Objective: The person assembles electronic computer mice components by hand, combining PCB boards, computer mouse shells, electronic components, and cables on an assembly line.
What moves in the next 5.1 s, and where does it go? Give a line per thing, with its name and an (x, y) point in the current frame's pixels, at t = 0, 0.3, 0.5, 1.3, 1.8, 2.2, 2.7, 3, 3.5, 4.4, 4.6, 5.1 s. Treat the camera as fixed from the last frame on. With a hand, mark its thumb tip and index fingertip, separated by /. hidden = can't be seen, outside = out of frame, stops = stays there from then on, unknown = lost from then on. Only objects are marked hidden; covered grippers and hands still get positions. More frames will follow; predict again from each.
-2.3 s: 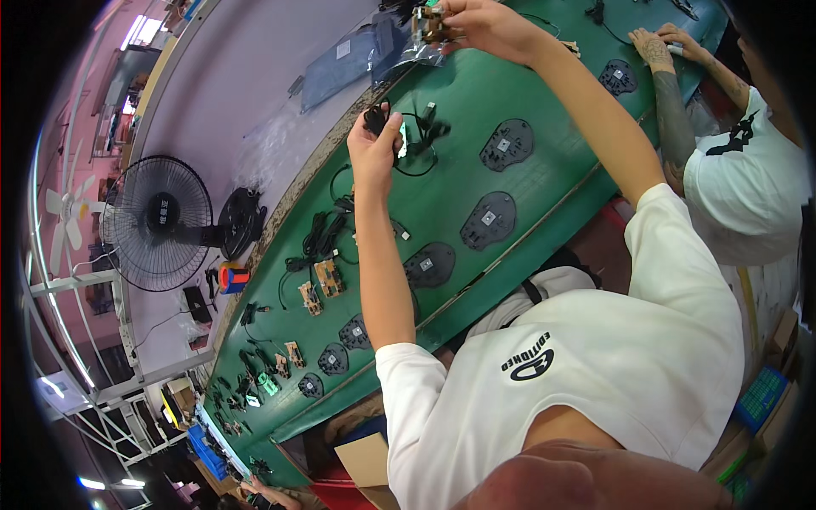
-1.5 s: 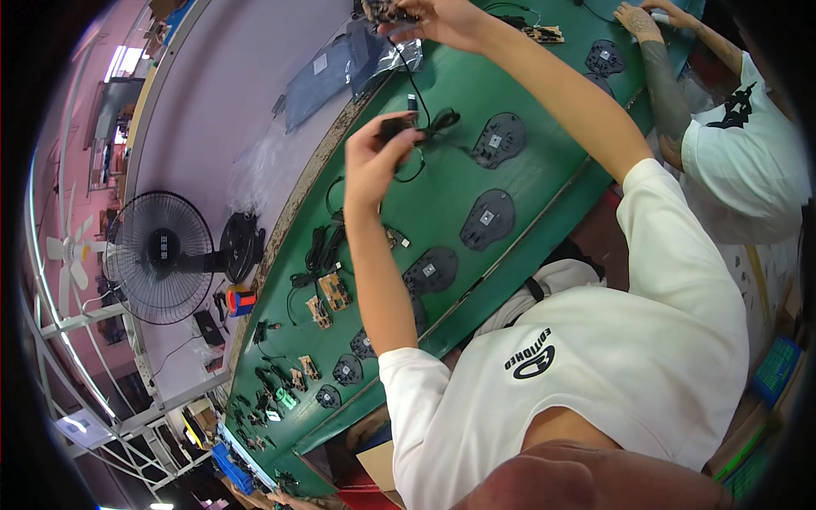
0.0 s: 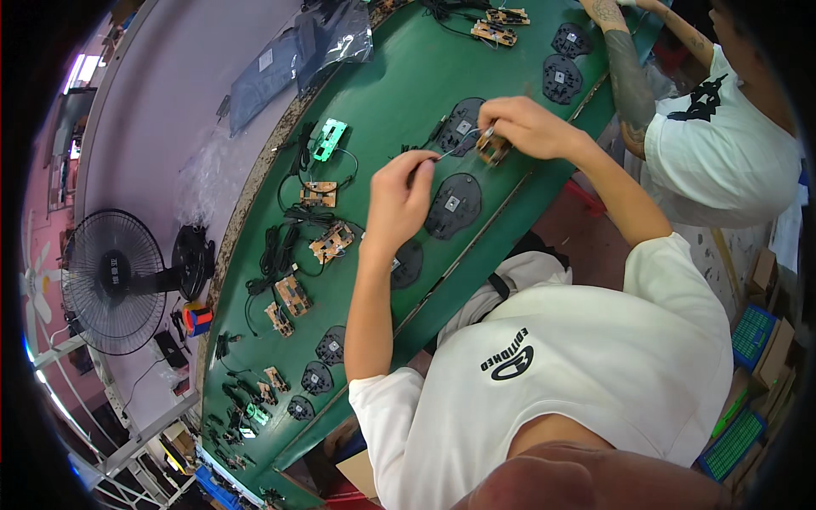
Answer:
brown mouse circuit board with USB cable: (493, 145) (500, 149) (474, 146) (431, 90) (435, 90) (430, 96) (431, 96) (430, 97) (428, 92) (419, 91) (416, 93) (406, 107)
black mouse base shell: (460, 126) (460, 126) (440, 117) (441, 121) (441, 121) (441, 121) (441, 121) (441, 121) (441, 121) (441, 121) (441, 121) (443, 131)
left hand: (427, 164)/(433, 159) (435, 145)/(437, 146) (405, 140)/(409, 139) (410, 134)/(408, 132) (406, 133)/(404, 131) (413, 135)/(411, 133) (418, 147)/(416, 143) (419, 141)/(413, 139) (421, 147)/(414, 142) (421, 124)/(418, 119) (422, 124)/(423, 114) (416, 140)/(418, 128)
right hand: (496, 127)/(491, 129) (497, 124)/(497, 132) (476, 122)/(473, 132) (428, 101)/(417, 85) (427, 99)/(426, 87) (428, 98)/(428, 87) (432, 96)/(429, 85) (433, 98)/(429, 85) (429, 94)/(428, 82) (428, 93)/(423, 83) (429, 94)/(421, 84) (418, 105)/(405, 97)

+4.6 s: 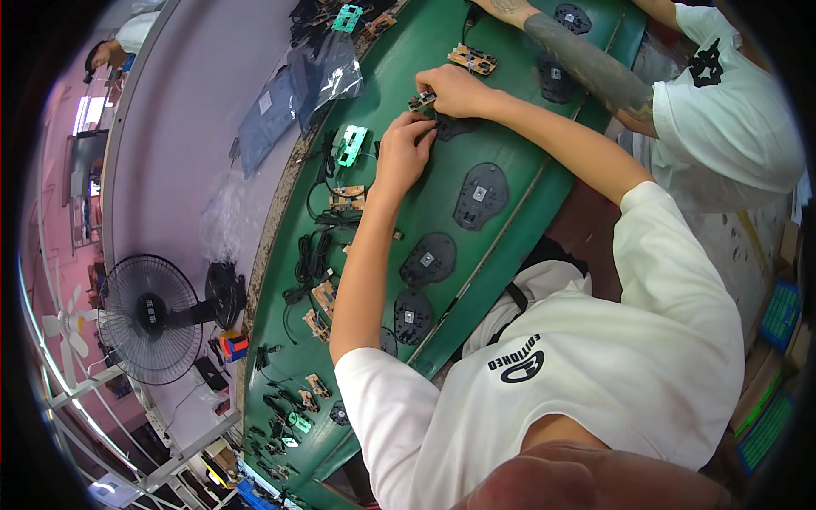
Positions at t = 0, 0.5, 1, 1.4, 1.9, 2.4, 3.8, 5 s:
brown mouse circuit board with USB cable: (422, 101) (415, 116) (403, 112) (406, 109) (452, 117) (452, 130) (433, 154) (437, 149)
black mouse base shell: (453, 125) (453, 135) (454, 134) (458, 130) (457, 136) (456, 138) (448, 160) (451, 156)
left hand: (433, 131)/(432, 121) (429, 147)/(430, 135) (432, 146)/(435, 134) (435, 141)/(434, 123) (437, 143)/(433, 126) (438, 143)/(435, 122) (434, 174)/(418, 152) (437, 166)/(421, 146)
right hand: (435, 99)/(426, 91) (426, 112)/(412, 106) (417, 114)/(408, 99) (421, 112)/(414, 95) (462, 127)/(440, 112) (468, 137)/(452, 125) (459, 147)/(439, 136) (446, 137)/(447, 128)

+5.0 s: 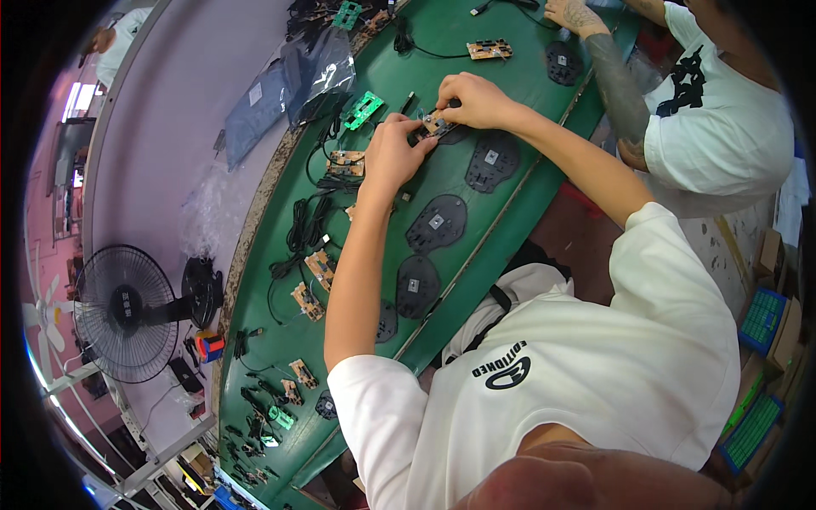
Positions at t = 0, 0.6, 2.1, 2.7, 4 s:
brown mouse circuit board with USB cable: (436, 124) (436, 122) (451, 91) stops
black mouse base shell: (449, 131) (449, 130) (467, 91) stops
brown mouse circuit board with USB cable: (352, 212) (352, 212) (352, 212) (352, 212) (308, 213)
black mouse base shell: (436, 222) (436, 222) (445, 210) (465, 181) (465, 181)
black mouse base shell: (417, 286) (417, 286) (417, 286) (419, 286) (397, 297)
black mouse base shell: (385, 320) (385, 320) (385, 320) (381, 315) (369, 350)
left hand: (434, 141)/(419, 124) (435, 140)/(415, 117) (399, 333)/(362, 318) (406, 322)/(366, 296) (299, 223)/(274, 208)
right hand: (443, 116)/(444, 109) (448, 111)/(442, 104) (448, 239)/(412, 216) (441, 286)/(401, 270) (205, 163)/(203, 179)

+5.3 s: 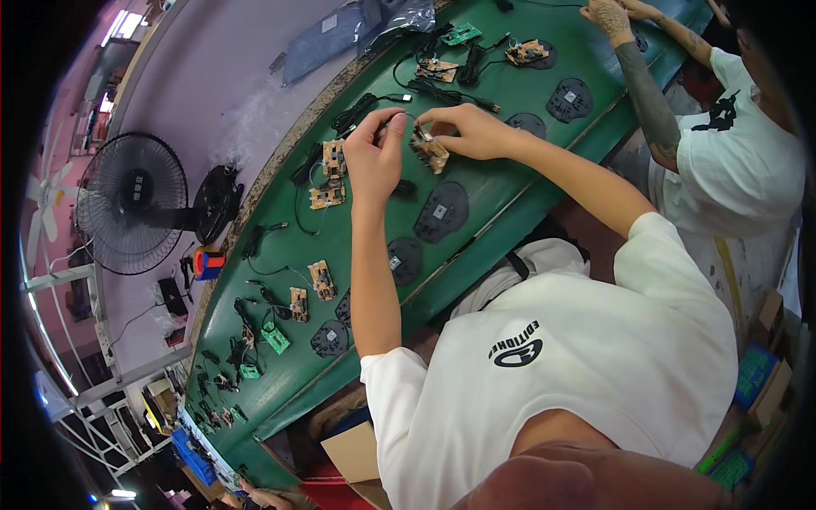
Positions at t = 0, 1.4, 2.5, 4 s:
brown mouse circuit board with USB cable: (430, 149) (520, 146) (462, 122) (467, 128)
black mouse base shell: (525, 126) (498, 138) (470, 148) (470, 148)
left hand: (401, 115)/(400, 114) (475, 143)/(473, 144) (448, 161)/(444, 161) (447, 164)/(446, 158)
right hand: (438, 150)/(418, 130) (524, 155)/(517, 127) (448, 135)/(447, 121) (460, 135)/(453, 127)

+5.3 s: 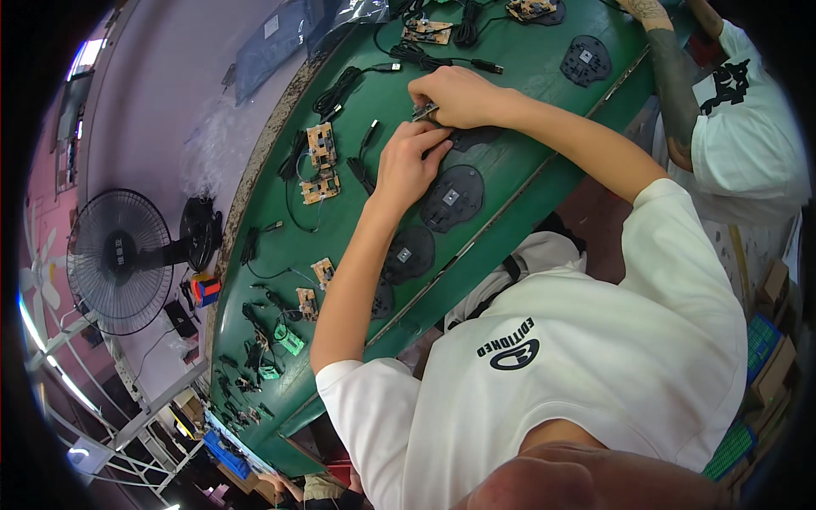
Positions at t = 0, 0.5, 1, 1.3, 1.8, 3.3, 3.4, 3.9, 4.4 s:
brown mouse circuit board with USB cable: (425, 111) (441, 102) (457, 104) (461, 103) (462, 109) (456, 128) stops
left hand: (448, 146)/(450, 131) (450, 144)/(449, 122) (451, 143)/(447, 124) (450, 143)/(444, 126) (451, 142)/(446, 127) (446, 151)/(431, 125) (444, 151)/(430, 128) (424, 147)/(425, 138) (431, 147)/(425, 139)
right hand: (436, 111)/(421, 100) (443, 118)/(433, 102) (472, 111)/(450, 91) (476, 113)/(450, 90) (473, 119)/(448, 95) (481, 133)/(460, 113) (482, 132)/(463, 112) unknown

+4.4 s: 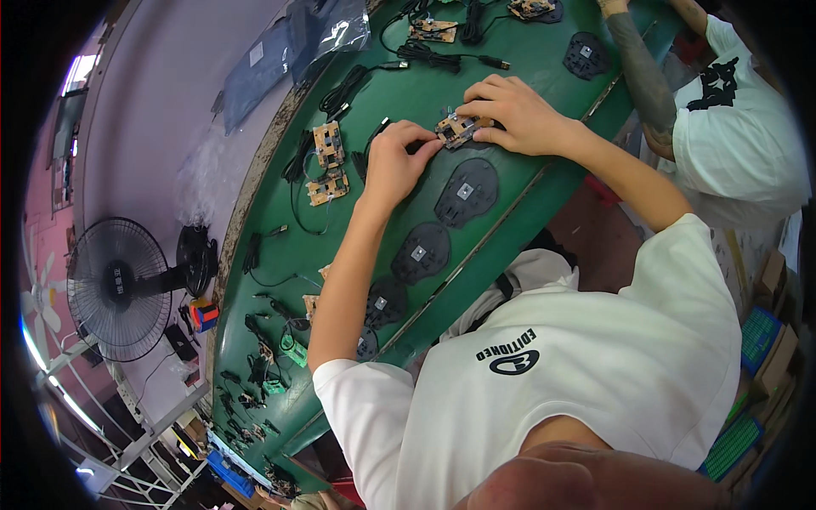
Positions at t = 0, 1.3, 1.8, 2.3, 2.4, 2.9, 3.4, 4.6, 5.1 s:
brown mouse circuit board with USB cable: (462, 127) (467, 123) (452, 120) (454, 118) (459, 122) (453, 122) (454, 126) (442, 131) (440, 129)
black mouse base shell: (474, 136) (482, 134) (469, 129) (469, 129) (474, 133) (470, 135) (471, 135) (458, 141) (457, 139)
left hand: (440, 144)/(434, 136) (460, 143)/(446, 120) (450, 137)/(428, 112) (455, 138)/(436, 118) (457, 143)/(439, 123) (456, 142)/(439, 112) (434, 111)/(453, 98) (438, 153)/(424, 128) (421, 153)/(411, 135)
right hand: (479, 136)/(461, 113) (493, 121)/(472, 105) (480, 117)/(457, 103) (483, 124)/(462, 114) (485, 119)/(462, 107) (488, 123)/(462, 109) (484, 122)/(463, 111) (474, 129)/(449, 117) (471, 127)/(450, 113)

